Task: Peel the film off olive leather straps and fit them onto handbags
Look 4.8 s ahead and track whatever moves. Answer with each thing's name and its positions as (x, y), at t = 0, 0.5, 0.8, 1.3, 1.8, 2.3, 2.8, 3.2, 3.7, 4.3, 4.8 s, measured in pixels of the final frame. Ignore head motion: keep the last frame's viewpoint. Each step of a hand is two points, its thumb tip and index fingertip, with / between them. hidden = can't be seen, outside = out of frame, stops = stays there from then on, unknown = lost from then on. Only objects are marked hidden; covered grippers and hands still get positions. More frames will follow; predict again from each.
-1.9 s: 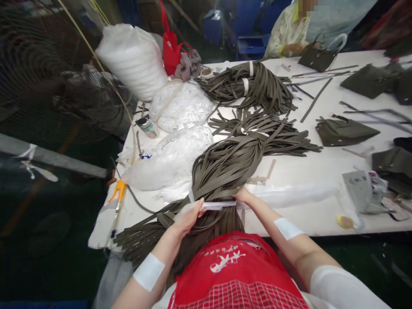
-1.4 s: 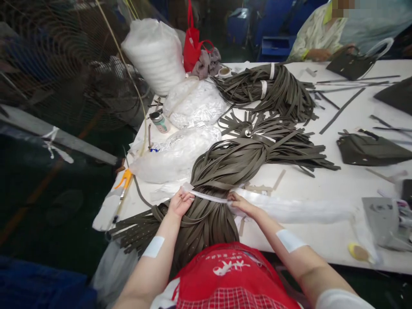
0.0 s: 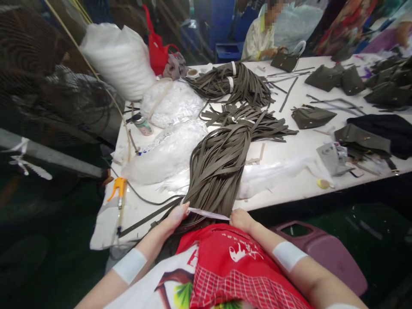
large bundle of olive leather straps: (216, 180) (213, 174) (209, 164) stops
white film tie strip: (209, 214) (190, 187) (186, 195) (178, 192) (183, 187) (189, 174) (172, 178) (186, 185) (197, 191) (197, 192) (201, 190)
left hand: (193, 200)/(184, 212) (169, 181)/(164, 191) (169, 181)/(167, 194) (171, 182)/(172, 194) (177, 178)/(178, 191) (195, 192)/(195, 189) (201, 185)/(203, 193) (190, 180)/(191, 195) (191, 180)/(198, 195) (200, 196)/(206, 196) (201, 188)/(201, 191)
right hand: (227, 220)/(233, 221) (200, 199)/(208, 205) (194, 195)/(201, 196) (179, 188)/(183, 197) (185, 188)/(190, 196) (184, 175)/(189, 185) (159, 170)/(164, 180) (193, 167)/(194, 170) (204, 192)/(205, 195) (200, 202)/(202, 207) (208, 185)/(210, 196)

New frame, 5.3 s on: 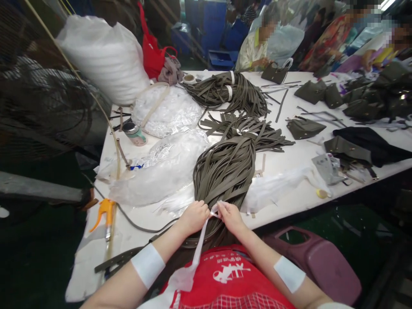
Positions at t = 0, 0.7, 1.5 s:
white film tie strip: (212, 213) (210, 215) (209, 221)
left hand: (211, 215)/(205, 218) (201, 209)/(205, 220) (207, 202)/(198, 217)
right hand: (217, 203)/(218, 216) (226, 209)/(221, 214) (219, 206)/(230, 220)

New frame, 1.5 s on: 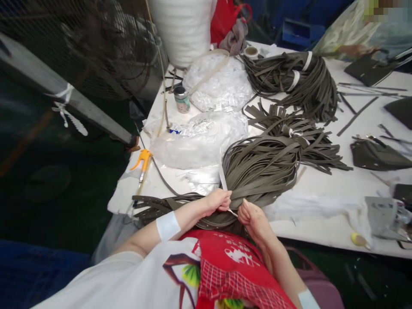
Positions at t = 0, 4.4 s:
white film tie strip: (230, 209) (238, 199)
right hand: (246, 201)/(252, 219) (239, 202)/(233, 194)

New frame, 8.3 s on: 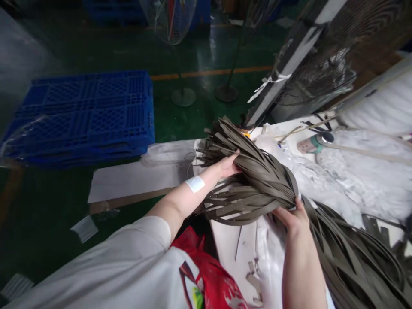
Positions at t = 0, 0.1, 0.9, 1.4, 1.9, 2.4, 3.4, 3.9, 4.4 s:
large bundle of olive leather straps: (299, 202) (304, 198) (297, 210) (305, 220) (298, 216) (293, 214) (289, 201) stops
bunch of translucent film strips: (272, 262) (272, 262) (272, 262) (272, 262) (272, 262) (272, 262) (272, 262) (272, 262) outside
single translucent film strip: hidden hidden (262, 221) (252, 218) (248, 201) (232, 217) (250, 225) (273, 260) (297, 296)
left hand: (238, 151)/(244, 155) (244, 144)/(249, 149) (226, 153)/(229, 159) (242, 242)/(250, 230) (234, 190)/(243, 198) (232, 188)/(238, 196) (289, 238)/(282, 253) unknown
right hand: (293, 192)/(279, 185) (296, 184)/(280, 178) (256, 228)/(255, 231) (241, 236)/(244, 235) (239, 211)/(245, 208) (216, 235)/(216, 236) (235, 248)/(256, 236) (258, 288)/(267, 281) outside

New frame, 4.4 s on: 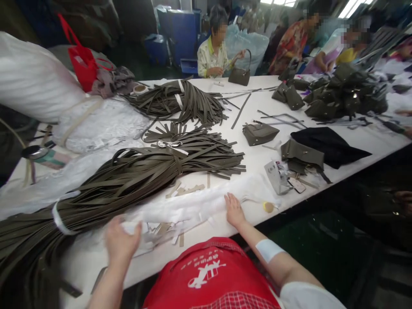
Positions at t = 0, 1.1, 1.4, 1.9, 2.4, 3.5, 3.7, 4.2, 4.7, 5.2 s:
bunch of translucent film strips: (200, 204) (227, 191) (226, 190) (230, 180) (238, 176) hidden hidden hidden hidden (226, 181)
left hand: (154, 220)/(140, 211) (200, 214)/(196, 193) (201, 212)/(196, 192) (214, 205)/(206, 184) (264, 187)/(265, 180) unknown
right hand: (228, 212)/(224, 198) (261, 180)/(263, 177) (258, 173)/(260, 172) (266, 164)/(263, 165) (270, 166)/(267, 168) (258, 148)/(257, 145) (266, 140)/(267, 139) (271, 144)/(274, 144) (265, 142)/(261, 146) (247, 180)/(246, 185)

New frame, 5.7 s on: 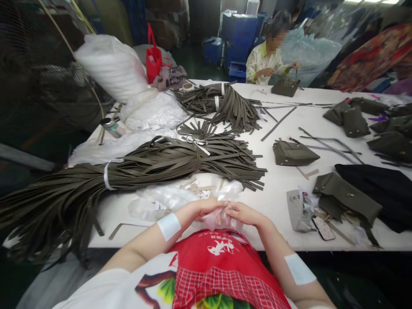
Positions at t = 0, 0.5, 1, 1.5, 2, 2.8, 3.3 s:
left hand: (231, 204)/(227, 218) (215, 216)/(207, 214) (215, 220)/(216, 219) (216, 200)/(218, 195) (224, 207)/(218, 208) unknown
right hand: (224, 214)/(222, 221) (225, 224)/(231, 227) (215, 197)/(215, 204) (219, 192)/(221, 200) (218, 196)/(223, 203) (222, 188)/(220, 196) (224, 192)/(221, 198)

